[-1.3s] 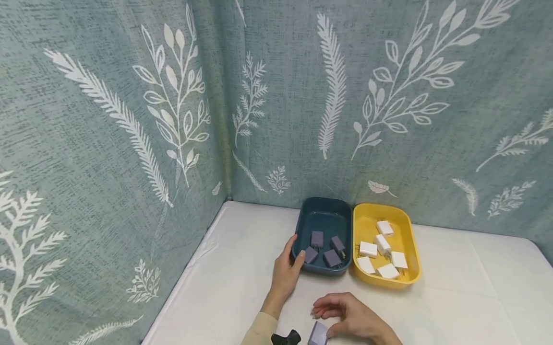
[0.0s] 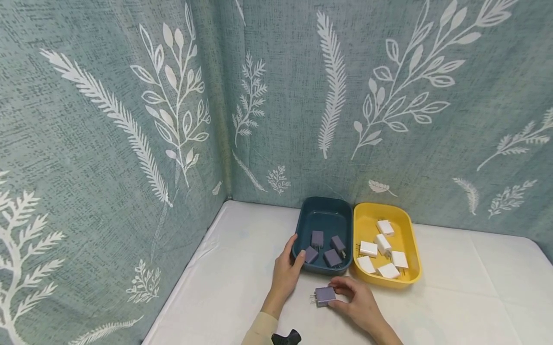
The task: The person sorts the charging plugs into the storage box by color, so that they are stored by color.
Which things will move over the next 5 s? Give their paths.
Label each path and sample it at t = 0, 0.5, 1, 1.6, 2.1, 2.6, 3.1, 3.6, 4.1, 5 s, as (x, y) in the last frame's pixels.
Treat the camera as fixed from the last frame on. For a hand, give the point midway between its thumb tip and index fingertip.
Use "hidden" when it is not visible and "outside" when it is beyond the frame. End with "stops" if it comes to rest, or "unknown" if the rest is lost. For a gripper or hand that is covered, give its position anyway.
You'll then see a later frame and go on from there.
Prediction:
purple charging plug: (325, 296) (325, 295) (326, 295) (327, 295) (328, 294) (327, 292) (326, 287) (325, 280) (332, 268) (335, 253)
right hand: (316, 288) (316, 287) (318, 286) (320, 284) (322, 284) (321, 281) (320, 278) (322, 270) (327, 260) (330, 246)

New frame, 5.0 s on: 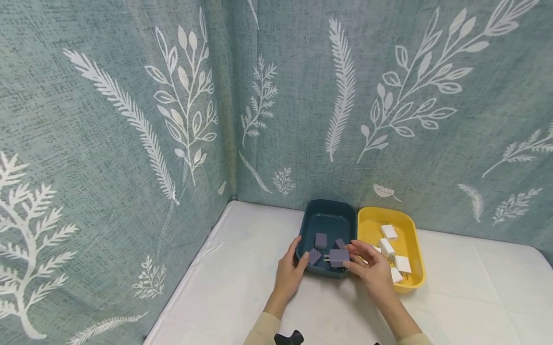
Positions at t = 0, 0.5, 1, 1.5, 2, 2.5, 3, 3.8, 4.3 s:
purple charging plug: (339, 256) (339, 246) (342, 240) (341, 234) (342, 231) (343, 225) (341, 220) (336, 228) (336, 228)
right hand: (334, 248) (334, 239) (336, 233) (336, 228) (337, 226) (339, 220) (336, 216) (339, 214) unknown

